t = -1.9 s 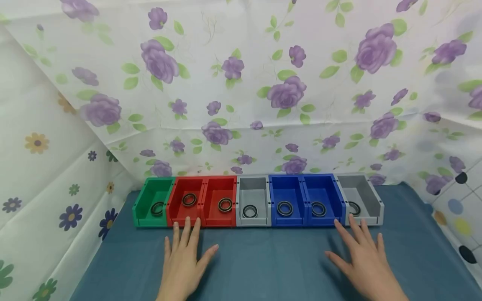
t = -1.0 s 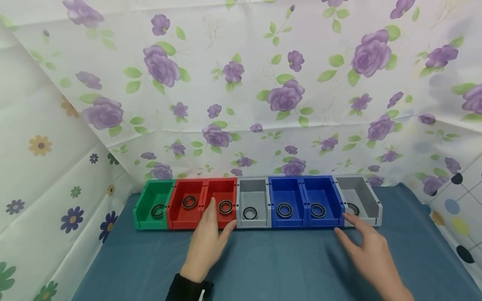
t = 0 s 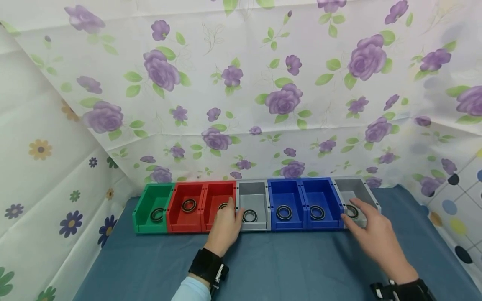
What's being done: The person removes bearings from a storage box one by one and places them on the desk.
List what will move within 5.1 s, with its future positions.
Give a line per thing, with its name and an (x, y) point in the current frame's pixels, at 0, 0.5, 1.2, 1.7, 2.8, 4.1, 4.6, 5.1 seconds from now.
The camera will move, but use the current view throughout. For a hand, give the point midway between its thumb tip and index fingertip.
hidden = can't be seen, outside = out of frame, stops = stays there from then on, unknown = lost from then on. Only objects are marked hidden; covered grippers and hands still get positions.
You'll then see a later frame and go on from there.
black and silver ring bearing: (351, 212) (351, 212) (349, 210) (349, 207) (350, 207) (360, 202) (368, 217) (373, 230)
right hand: (341, 205) (347, 187) (339, 197) (341, 201) (342, 207) (349, 198) (355, 214) (360, 228)

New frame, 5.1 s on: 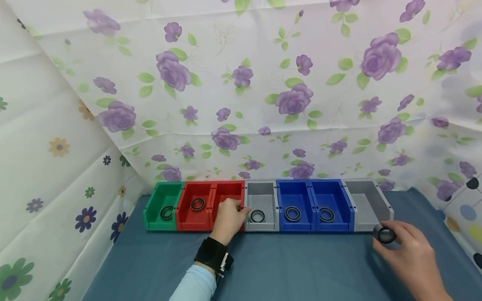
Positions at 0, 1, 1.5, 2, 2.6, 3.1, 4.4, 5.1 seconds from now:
black and silver ring bearing: (385, 234) (378, 247) (377, 247) (376, 246) (375, 247) hidden hidden hidden
right hand: (371, 232) (364, 245) (363, 246) (362, 245) (362, 244) (346, 223) (314, 199) (314, 204)

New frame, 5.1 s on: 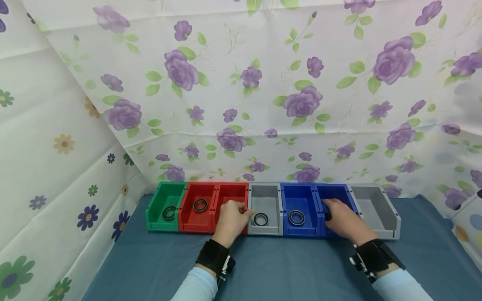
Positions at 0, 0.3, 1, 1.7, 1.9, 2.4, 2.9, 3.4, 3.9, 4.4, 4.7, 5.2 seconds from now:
black and silver ring bearing: (329, 216) (328, 215) (327, 214) (327, 214) (328, 213) (330, 213) (333, 210) (340, 216) (350, 220) (360, 242) (356, 256) (352, 263)
right hand: (319, 208) (320, 209) (321, 213) (322, 217) (321, 216) (321, 212) (322, 206) (327, 211) (336, 216) (346, 235) (340, 252) (337, 260)

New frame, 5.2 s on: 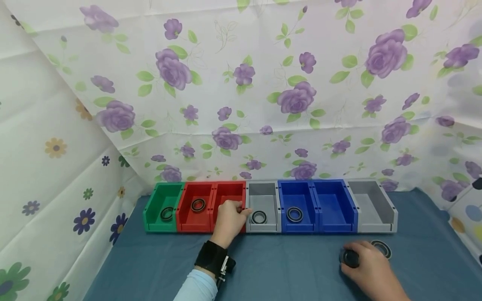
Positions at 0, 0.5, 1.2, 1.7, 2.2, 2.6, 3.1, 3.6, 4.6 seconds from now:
black and silver ring bearing: (350, 258) (350, 251) stops
right hand: (335, 255) (336, 248) (336, 245) (336, 246) (332, 236) (316, 214) (291, 200) (285, 201) (281, 205)

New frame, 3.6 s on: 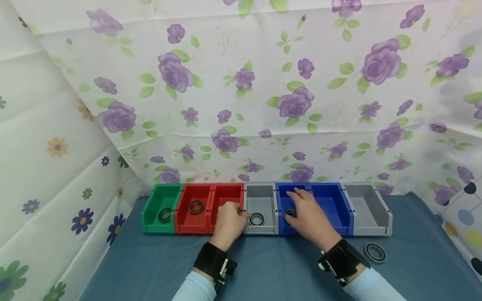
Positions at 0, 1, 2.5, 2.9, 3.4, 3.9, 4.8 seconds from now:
black and silver ring bearing: (291, 217) (288, 215) (287, 215) (287, 214) (288, 213) (291, 210) (297, 203)
right hand: (283, 203) (279, 207) (284, 217) (282, 216) (281, 211) (282, 207) (287, 200)

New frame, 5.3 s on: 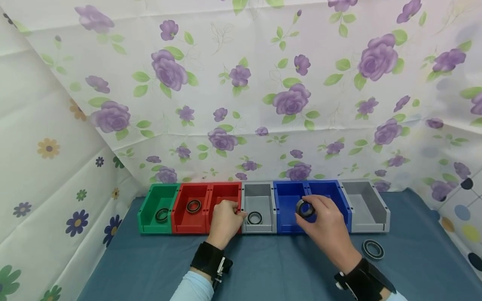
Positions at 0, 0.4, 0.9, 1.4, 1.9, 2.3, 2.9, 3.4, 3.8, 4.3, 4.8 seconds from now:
black and silver ring bearing: (305, 208) (307, 227) (308, 242) stops
right hand: (295, 206) (297, 225) (296, 239) (295, 243) (296, 244) (295, 243) (296, 243) (296, 242) (293, 233) (271, 214) (253, 203)

